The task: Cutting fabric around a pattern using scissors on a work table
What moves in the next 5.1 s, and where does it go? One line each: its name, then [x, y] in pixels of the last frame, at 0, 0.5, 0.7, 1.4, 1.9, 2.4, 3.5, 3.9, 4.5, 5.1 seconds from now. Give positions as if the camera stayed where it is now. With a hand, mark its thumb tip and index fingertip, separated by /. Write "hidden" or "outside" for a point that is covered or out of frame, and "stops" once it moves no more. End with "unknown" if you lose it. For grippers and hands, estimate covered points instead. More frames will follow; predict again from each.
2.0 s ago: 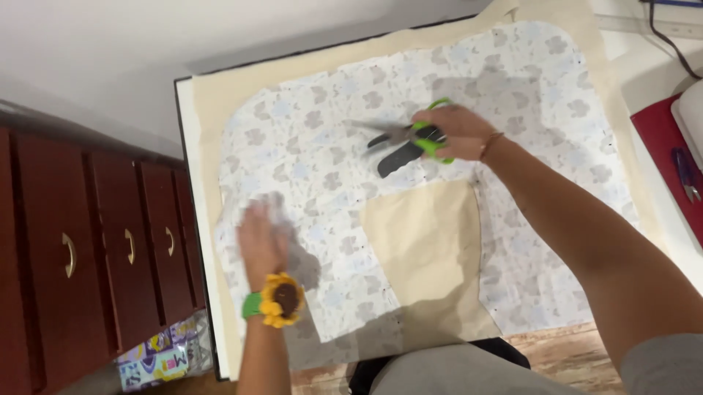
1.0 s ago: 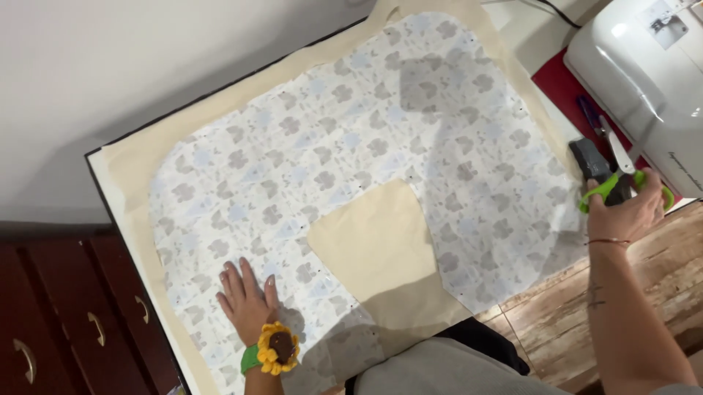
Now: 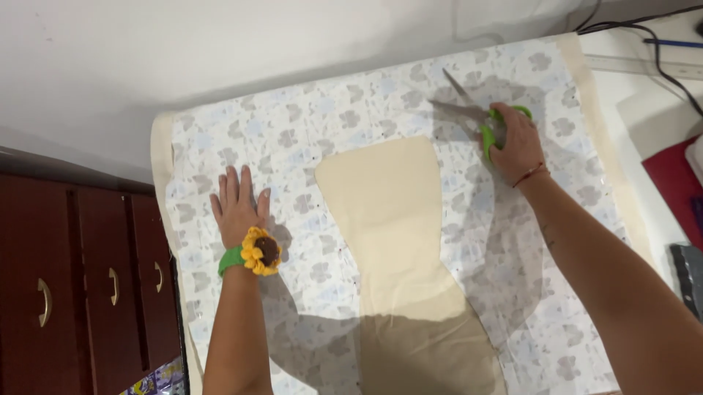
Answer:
green-handled scissors: [483, 118] [514, 154] [472, 150] [537, 173] [532, 252] [653, 341] outside outside outside outside
printed fabric pattern pinned to beige fabric: [390, 219] [382, 188] [372, 154] [385, 236] [397, 274] [443, 337] [392, 294] [395, 325] [401, 336] [394, 300]
left hand: [269, 192]/[246, 168] [283, 215]/[265, 183] [279, 201]/[257, 173] [291, 224]/[275, 195] [321, 286]/[302, 259] outside outside outside outside outside
right hand: [491, 144]/[493, 104] [505, 162]/[505, 142] [475, 168]/[478, 139] [535, 192]/[543, 166] [539, 265]/[541, 248] [655, 370]/[653, 339] outside outside outside outside

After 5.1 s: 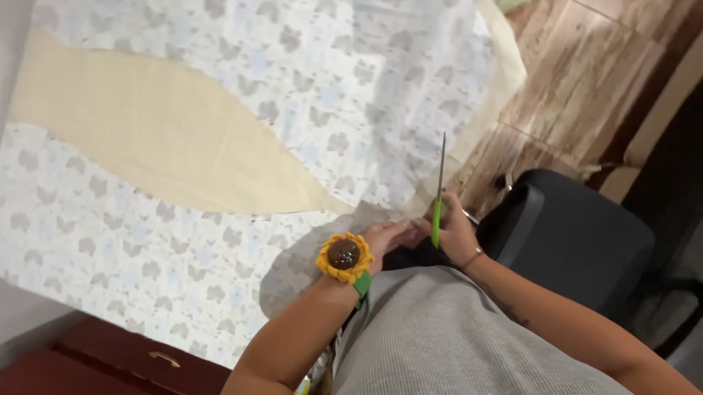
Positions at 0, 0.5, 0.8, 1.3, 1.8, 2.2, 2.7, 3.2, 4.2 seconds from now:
green-handled scissors: [439, 197] [437, 188] [442, 198] [439, 188] [462, 160] [363, 15] [361, 10] [500, 119] [496, 218]
printed fabric pattern pinned to beige fabric: [236, 165] [249, 164] [261, 171] [281, 187] [217, 147] [194, 139] [222, 132] [249, 131] [276, 144]
left hand: [409, 220]/[410, 226] [418, 239]/[426, 236] [339, 253]/[357, 241] [237, 253]/[242, 239] [148, 114]/[112, 96] [67, 189]/[25, 177] [58, 194]/[19, 183] [165, 176]/[141, 150] [442, 249]/[443, 238]
right hand: [414, 221]/[433, 197] [420, 207]/[436, 187] [416, 227]/[436, 199] [424, 219]/[439, 187] [437, 167]/[458, 145] [377, 49]/[373, 9] [371, 34]/[372, 4] [473, 125]/[504, 94] [459, 219]/[475, 211]

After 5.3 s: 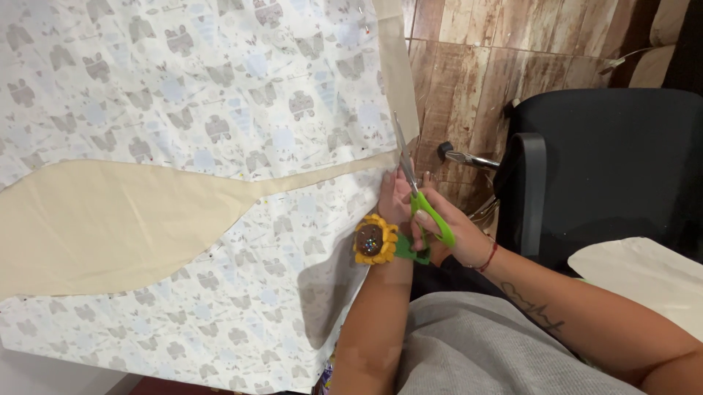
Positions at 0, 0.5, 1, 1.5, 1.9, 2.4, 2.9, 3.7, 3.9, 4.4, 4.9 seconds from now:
green-handled scissors: [415, 191] [412, 186] [419, 185] [427, 187] [436, 184] [417, 163] [417, 162] [417, 144] [417, 142] [412, 124] [413, 118]
printed fabric pattern pinned to beige fabric: [192, 197] [204, 201] [214, 201] [215, 199] [219, 200] [220, 200] [222, 199] [226, 203] [223, 205] [219, 202] [224, 199]
left hand: [384, 168]/[395, 154] [396, 173]/[408, 153] [403, 162]/[427, 143] [406, 169]/[424, 141] [409, 163]/[417, 134] [415, 170]/[425, 135] [425, 166]/[422, 139] [416, 166]/[426, 169] [407, 165]/[412, 175] [412, 160]/[416, 179] [417, 164]/[417, 182]
right hand: [417, 213]/[406, 205] [407, 207]/[400, 198] [412, 208]/[409, 199] [428, 210]/[415, 198] [435, 211]/[425, 203] [408, 182]/[407, 177] [409, 184]/[408, 177] [410, 166]/[414, 166] [407, 162]/[408, 157] [405, 144]/[404, 138] [404, 138]/[403, 132]

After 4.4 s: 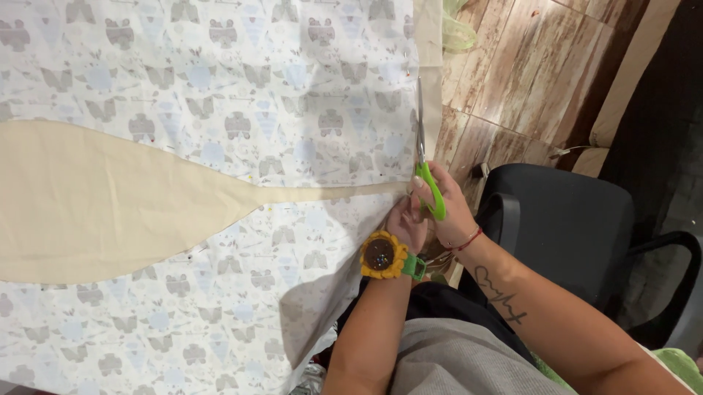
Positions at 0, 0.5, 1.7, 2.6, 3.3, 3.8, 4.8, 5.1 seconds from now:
green-handled scissors: [423, 160] [424, 155] [423, 110] [427, 97] [429, 95] [427, 83] [425, 51] [422, 20]
printed fabric pattern pinned to beige fabric: [203, 197] [207, 196] [200, 191] [199, 189] [198, 183] [185, 171] [168, 152] [156, 155]
left hand: [406, 194]/[408, 212] [409, 198]/[406, 215] [408, 191]/[410, 171] [413, 195]/[411, 172] [446, 165]/[434, 158] [445, 163]/[438, 157] stops
right hand: [414, 176]/[412, 171] [414, 171]/[412, 166] [412, 125]/[411, 129] [415, 112]/[415, 115] [418, 110]/[418, 106] [417, 96]/[416, 97] [412, 62]/[411, 67] [410, 34]/[409, 37]

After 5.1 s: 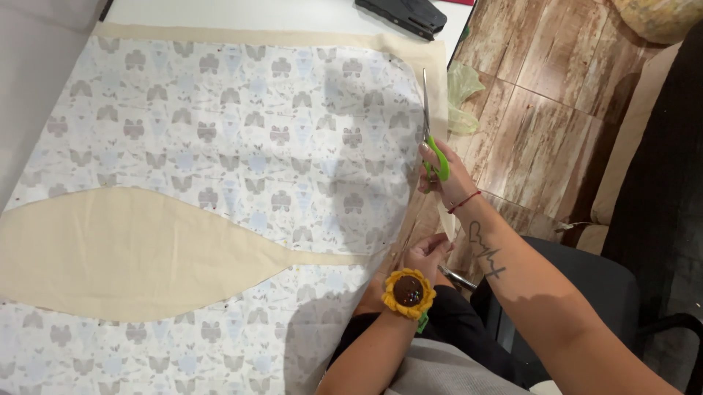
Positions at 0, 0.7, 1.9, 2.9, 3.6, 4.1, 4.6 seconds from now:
green-handled scissors: [428, 134] [429, 126] [433, 96] [451, 94] [396, 135] [427, 49] [474, 36]
printed fabric pattern pinned to beige fabric: [214, 219] [218, 224] [223, 224] [233, 231] [226, 246] [242, 220] [279, 214]
left hand: [449, 242]/[445, 235] [447, 240]/[445, 234] [453, 240]/[451, 231] [444, 233]/[436, 227] [284, 332]/[243, 340] [351, 244]/[327, 235] [416, 107]/[421, 110]
right hand: [419, 144]/[419, 143] [419, 138]/[421, 142] [427, 108]/[423, 113] [454, 111]/[449, 110] [404, 140]/[391, 127] [428, 62]/[410, 42] [494, 37]/[473, 51]

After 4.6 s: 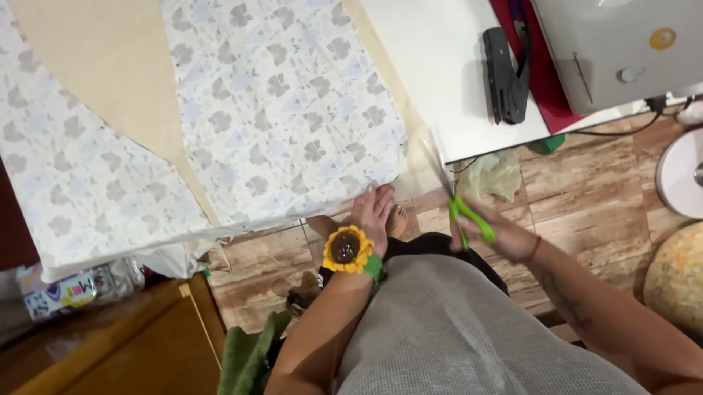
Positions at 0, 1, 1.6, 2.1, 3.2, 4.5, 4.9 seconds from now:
green-handled scissors: [454, 200] [412, 183] [408, 184] [414, 190] [413, 185] [419, 155] [413, 138]
printed fabric pattern pinned to beige fabric: [192, 121] [209, 126] [212, 135] [218, 138] [222, 140] [201, 119] [197, 121]
left hand: [370, 186]/[374, 191] [393, 178]/[403, 194] [391, 183]/[408, 190] [410, 205]/[409, 191] [418, 218]/[410, 215] [423, 222]/[410, 220] [425, 220]/[414, 219]
right hand: [456, 218]/[445, 207] [409, 194]/[400, 190] [406, 197]/[398, 193] [412, 202]/[403, 196] [409, 202]/[403, 194] [420, 170]/[414, 165] [415, 151]/[409, 155]

